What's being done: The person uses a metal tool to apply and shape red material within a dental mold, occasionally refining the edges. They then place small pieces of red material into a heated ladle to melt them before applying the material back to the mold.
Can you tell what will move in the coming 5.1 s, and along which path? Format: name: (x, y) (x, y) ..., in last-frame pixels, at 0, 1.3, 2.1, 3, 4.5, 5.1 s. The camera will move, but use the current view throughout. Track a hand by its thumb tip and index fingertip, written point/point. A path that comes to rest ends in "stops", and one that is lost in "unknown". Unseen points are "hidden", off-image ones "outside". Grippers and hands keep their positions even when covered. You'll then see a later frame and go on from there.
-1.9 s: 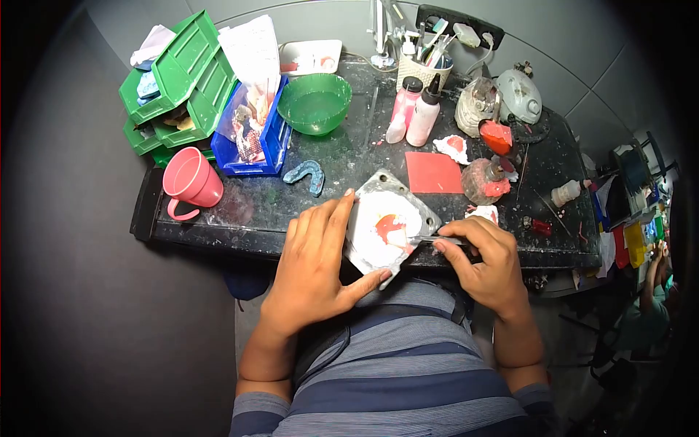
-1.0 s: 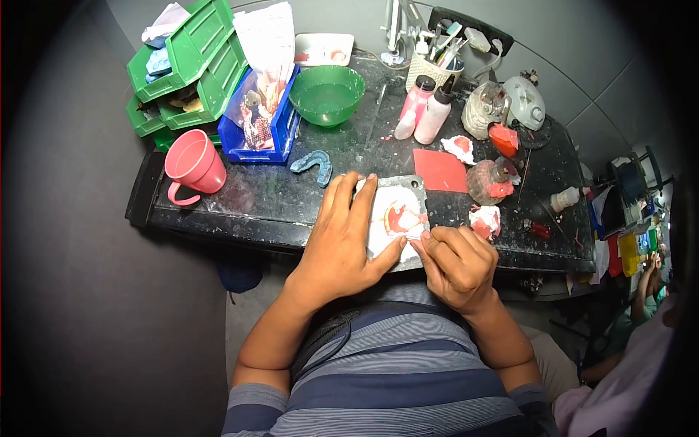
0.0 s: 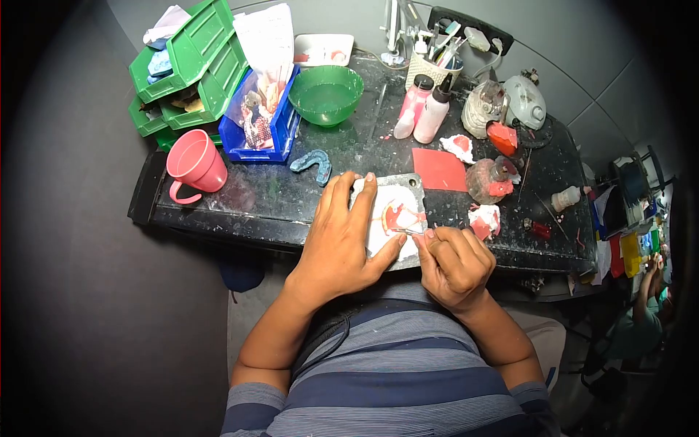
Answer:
right hand: (419, 238)/(429, 242) (417, 242)/(431, 244) (419, 246)/(433, 255) (425, 247)/(436, 257) (421, 235)/(436, 236) (413, 233)/(430, 232)

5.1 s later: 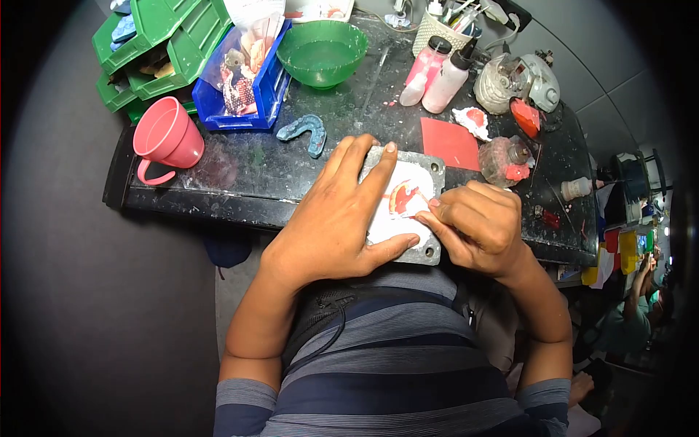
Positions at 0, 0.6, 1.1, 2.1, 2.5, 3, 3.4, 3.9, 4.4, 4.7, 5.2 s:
thin metal carving tool: (426, 215) (430, 216) (429, 216) (428, 216) (463, 208) (441, 199) (440, 195) (441, 191) (438, 188) (430, 175) (430, 184)
right hand: (423, 218)/(444, 218) (425, 220)/(447, 220) (427, 217)/(448, 222) (432, 220)/(443, 216) (470, 208)/(484, 218) (447, 200)/(468, 206) (441, 194)/(460, 202) (441, 193)/(463, 202) (441, 192)/(464, 203) (430, 181)/(450, 193) (444, 202)/(449, 200)

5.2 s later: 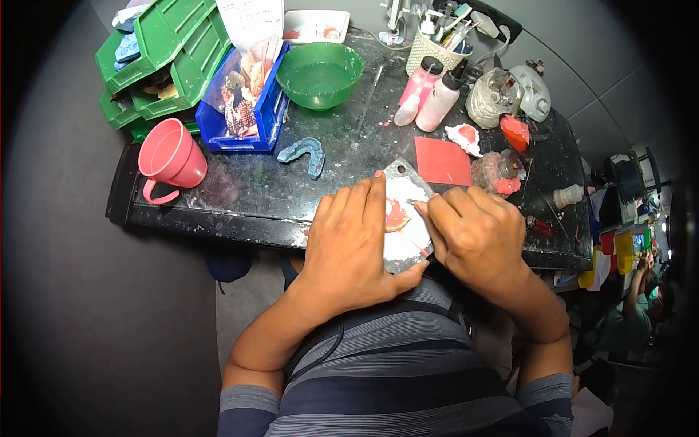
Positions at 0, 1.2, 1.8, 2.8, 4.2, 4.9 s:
square metal dental flask with white plaster mold: (394, 220) (397, 220) (396, 217) hidden (384, 208) (375, 204)
thin metal carving tool: (424, 203) (427, 200) (423, 192) (437, 216) (456, 214) (415, 202)
right hand: (437, 219)/(442, 218) (435, 204)/(445, 204) (424, 194)/(442, 195) (434, 219)/(457, 229) (456, 213)/(473, 219) (412, 210)/(433, 204)

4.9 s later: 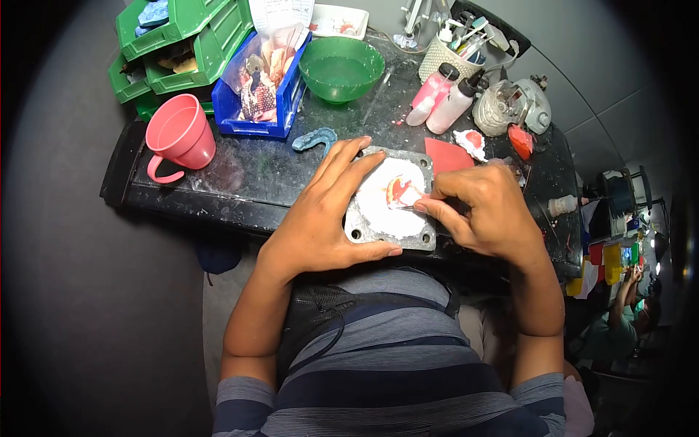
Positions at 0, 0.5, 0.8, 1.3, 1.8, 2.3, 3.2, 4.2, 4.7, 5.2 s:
thin metal carving tool: (428, 198) (422, 210) (417, 218) (425, 215) (424, 201) stops
right hand: (425, 205)/(445, 202) (419, 213)/(438, 216) (415, 222)/(436, 226) (419, 216)/(440, 218) (417, 210)/(437, 207) (421, 213)/(440, 211) (414, 213)/(432, 214) (417, 209)/(433, 201) stops

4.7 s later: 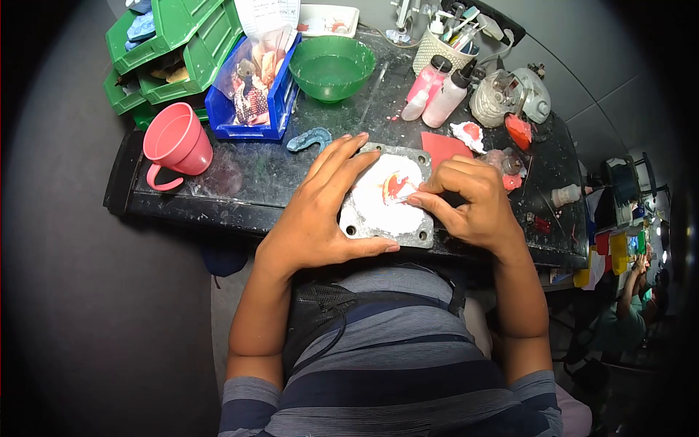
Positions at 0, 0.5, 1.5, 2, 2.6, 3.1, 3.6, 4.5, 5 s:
thin metal carving tool: (416, 196) (417, 199) (437, 200) (434, 201) (432, 196) (434, 195) (466, 171) (452, 213) (426, 225)
right hand: (412, 202)/(431, 195) (413, 204)/(435, 199) (440, 200)/(456, 204) (432, 204)/(450, 208) (430, 197)/(454, 205) (430, 198)/(449, 204) (458, 176)/(479, 180) (451, 216)/(466, 209) (429, 230)/(448, 230)

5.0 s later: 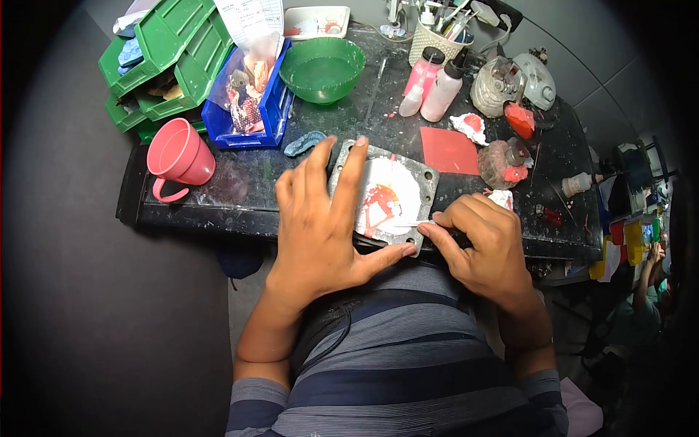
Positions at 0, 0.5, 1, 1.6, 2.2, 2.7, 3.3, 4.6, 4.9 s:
thin metal carving tool: (425, 224) (424, 216) (427, 213) (427, 211) (428, 210) (427, 215) (427, 214) (423, 205) (432, 214)
left hand: (410, 249)/(358, 142) (403, 222)/(379, 146) (404, 217)/(380, 148) (405, 215)/(378, 149) (407, 215)/(379, 147) (408, 226)/(378, 146) (406, 225)/(375, 146) (404, 229)/(383, 147) (400, 233)/(377, 148)
right hand: (428, 229)/(447, 227) (423, 220)/(444, 224) (424, 218)/(441, 231) (425, 217)/(440, 226) (424, 218)/(441, 225) (426, 217)/(445, 231) (423, 219)/(440, 229) (421, 209)/(440, 212) (433, 215)/(452, 216)

